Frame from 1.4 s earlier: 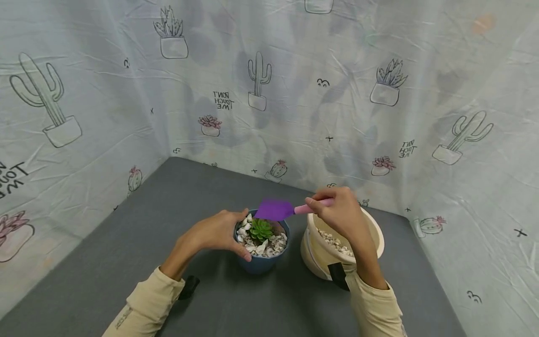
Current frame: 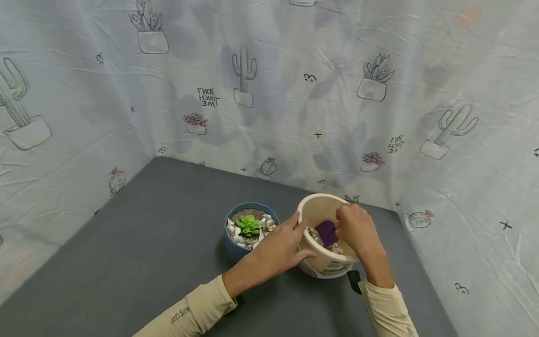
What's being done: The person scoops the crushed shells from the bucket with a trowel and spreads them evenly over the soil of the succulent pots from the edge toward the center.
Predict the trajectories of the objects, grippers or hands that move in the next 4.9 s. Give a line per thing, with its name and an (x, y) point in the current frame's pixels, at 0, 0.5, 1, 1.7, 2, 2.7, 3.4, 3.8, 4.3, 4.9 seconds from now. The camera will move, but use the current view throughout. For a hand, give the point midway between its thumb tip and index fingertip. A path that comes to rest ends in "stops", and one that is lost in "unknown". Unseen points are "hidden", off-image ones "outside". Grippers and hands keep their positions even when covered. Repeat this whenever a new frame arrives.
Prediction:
purple trowel with pink handle: (333, 230) (328, 232) (329, 231) (340, 226) (346, 226) (315, 213) (265, 210) (271, 204) (308, 200) (340, 226)
left hand: (310, 238) (309, 239) (309, 239) (308, 238) (307, 238) (249, 215) (238, 224) (237, 225) (237, 231) (298, 234)
right hand: (344, 225) (334, 223) (345, 223) (364, 223) (372, 223) (341, 208) (277, 201) (281, 198) (325, 200) (346, 223)

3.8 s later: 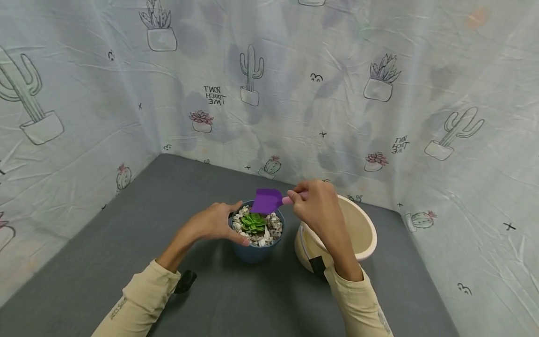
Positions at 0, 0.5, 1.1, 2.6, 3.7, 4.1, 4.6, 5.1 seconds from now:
purple trowel with pink handle: (278, 200) (315, 197) (346, 224) (336, 227) (345, 209) (297, 208) (277, 209) (297, 205)
left hand: (243, 222) (243, 227) (304, 231) (311, 236) (285, 215) (250, 219) stops
right hand: (288, 195) (331, 197) (352, 221) (355, 220) (371, 206) (316, 200) (289, 201) (312, 200)

